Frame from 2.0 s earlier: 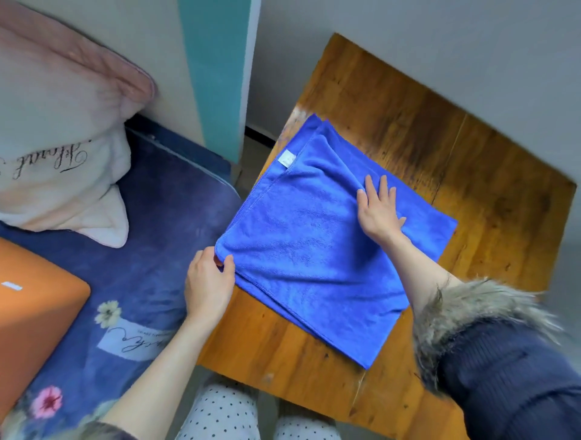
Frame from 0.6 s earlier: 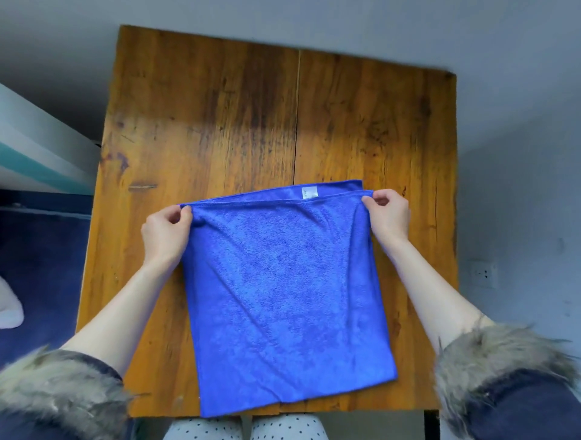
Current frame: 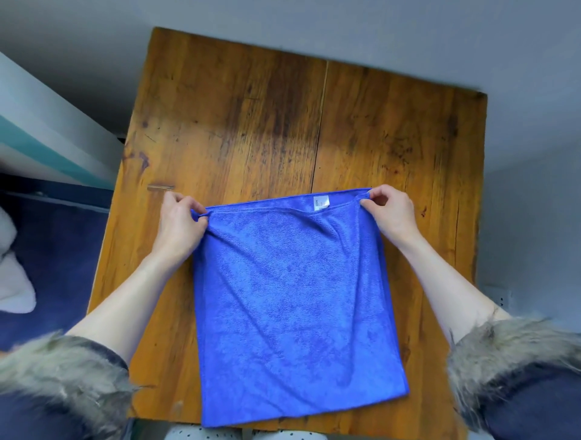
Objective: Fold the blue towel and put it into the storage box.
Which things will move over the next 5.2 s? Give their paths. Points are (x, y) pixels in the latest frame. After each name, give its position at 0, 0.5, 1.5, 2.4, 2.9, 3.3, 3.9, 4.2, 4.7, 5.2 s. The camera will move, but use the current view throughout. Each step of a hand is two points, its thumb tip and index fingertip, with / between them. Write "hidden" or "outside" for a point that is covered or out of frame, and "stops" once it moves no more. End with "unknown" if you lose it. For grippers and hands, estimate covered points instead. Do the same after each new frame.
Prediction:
bright blue towel: (296, 304) (289, 305) hidden (327, 9) (276, 266) (273, 339) (283, 269) (285, 260) stops
left hand: (201, 217)/(203, 213) (182, 205)/(178, 201) unknown
right hand: (361, 199)/(365, 199) (412, 198)/(411, 195) unknown

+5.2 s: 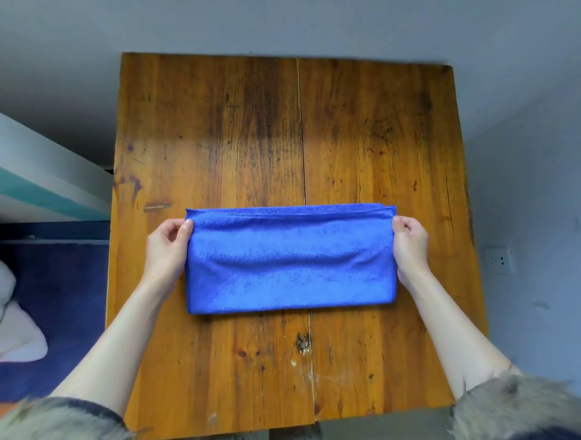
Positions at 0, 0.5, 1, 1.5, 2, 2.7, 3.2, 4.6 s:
bright blue towel: (291, 259) (289, 255) (290, 256) (290, 259) (292, 264) (292, 264) (282, 263) (353, 261)
left hand: (189, 220)/(196, 223) (192, 216)/(194, 225) (193, 233)/(194, 251) (192, 273)/(179, 278) (273, 266)/(267, 238) (204, 253)/(188, 251) (202, 254)/(195, 250) (361, 254)/(363, 226)
right hand: (396, 216)/(389, 216) (385, 205)/(380, 210) (385, 224)/(379, 242) (391, 267)/(388, 275) (313, 259)/(324, 229) (262, 272)/(272, 239) (264, 271)/(274, 238) (387, 285)/(380, 282)

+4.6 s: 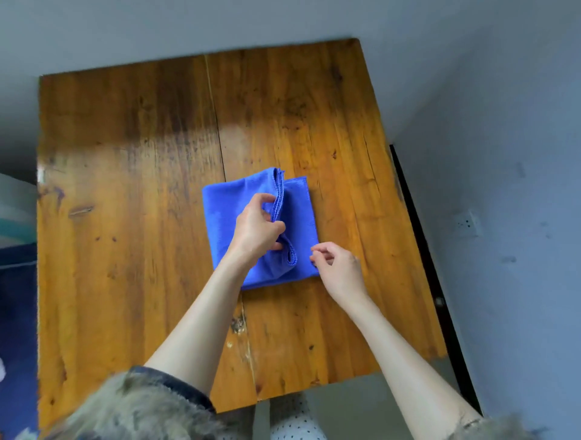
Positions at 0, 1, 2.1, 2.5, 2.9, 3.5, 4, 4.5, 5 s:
bright blue towel: (261, 229) (274, 229) (271, 233) (270, 234) (271, 239) (274, 263) (206, 316) outside outside
left hand: (275, 223)/(276, 196) (269, 243)/(264, 218) (247, 235)/(235, 209) (230, 236)/(221, 227) (244, 254)/(231, 226) (241, 277)/(235, 244) (164, 335)/(161, 285) outside outside
right hand: (314, 253)/(309, 251) (314, 233)/(317, 238) (312, 216)/(318, 196) (307, 218)/(313, 224) (299, 225)/(302, 233) (307, 250)/(303, 244) (251, 293)/(258, 273) outside outside

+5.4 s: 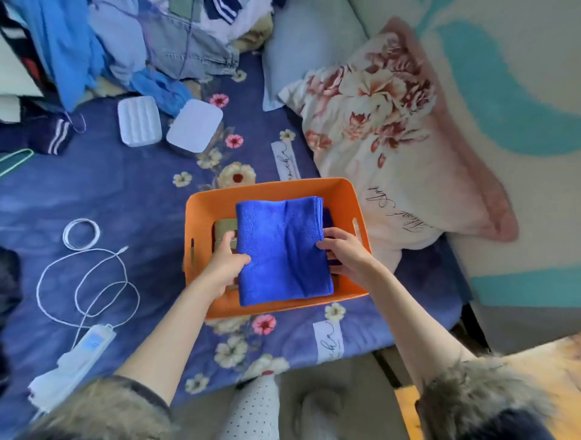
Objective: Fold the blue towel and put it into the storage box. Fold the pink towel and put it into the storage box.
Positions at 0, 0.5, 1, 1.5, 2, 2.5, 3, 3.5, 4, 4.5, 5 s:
bright blue towel: (283, 250) (245, 242) (243, 239) (243, 239) (243, 239) (243, 239) hidden hidden hidden hidden hidden
left hand: (248, 258)/(243, 232) (217, 253)/(214, 232) (229, 265)/(230, 227) (236, 275)/(235, 226) (254, 243)/(248, 220) (512, 312)/(525, 280) unknown
right hand: (316, 246)/(311, 235) (274, 245)/(269, 237) (265, 248)/(265, 222) (264, 266)/(256, 223) (285, 246)/(298, 220) (579, 391)/outside unknown

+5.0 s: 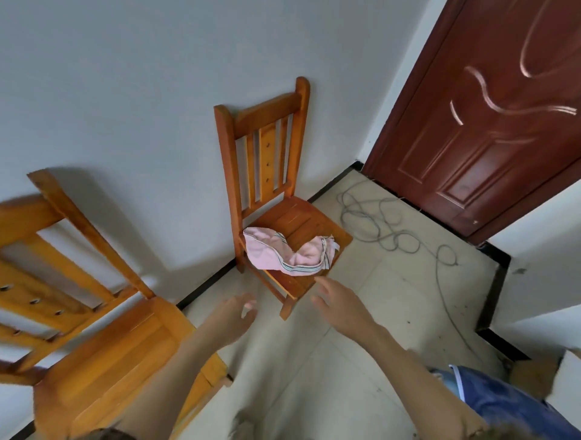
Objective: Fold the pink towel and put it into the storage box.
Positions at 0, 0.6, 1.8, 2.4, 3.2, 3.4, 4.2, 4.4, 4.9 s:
pink towel with striped border: (289, 257) (289, 257) (308, 210) (292, 175) outside hidden hidden hidden hidden
left hand: (255, 307)/(258, 296) (288, 270)/(289, 262) (282, 198)/(282, 201) (244, 157)/(247, 159) unknown
right hand: (312, 293)/(313, 274) (319, 260)/(318, 253) (332, 184)/(332, 186) (330, 110)/(332, 115) outside unknown

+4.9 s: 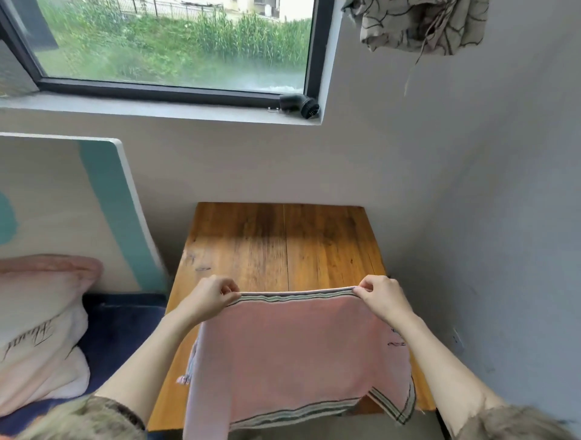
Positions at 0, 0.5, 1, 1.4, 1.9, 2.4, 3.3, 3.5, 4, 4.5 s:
pink towel with striped border: (298, 354) (297, 298) (294, 294) (284, 291) (272, 294) (272, 294) (272, 294) (272, 294) (276, 294) (271, 292)
left hand: (239, 291)/(238, 296) (247, 239)/(251, 239) (210, 292)/(203, 285) (189, 276)/(187, 276) (197, 293)/(195, 285) (184, 280)/(182, 263) (260, 328)/(265, 303) (299, 334)/(301, 310) (331, 330)/(326, 313) (346, 311)/(346, 311)
right hand: (354, 285)/(357, 292) (340, 233)/(339, 232) (275, 294)/(276, 278) (266, 322)/(264, 297) (243, 327)/(247, 297) (240, 336)/(244, 301) (323, 313)/(322, 305) (380, 320)/(383, 315) (377, 322)/(376, 325) (362, 291)/(359, 302)

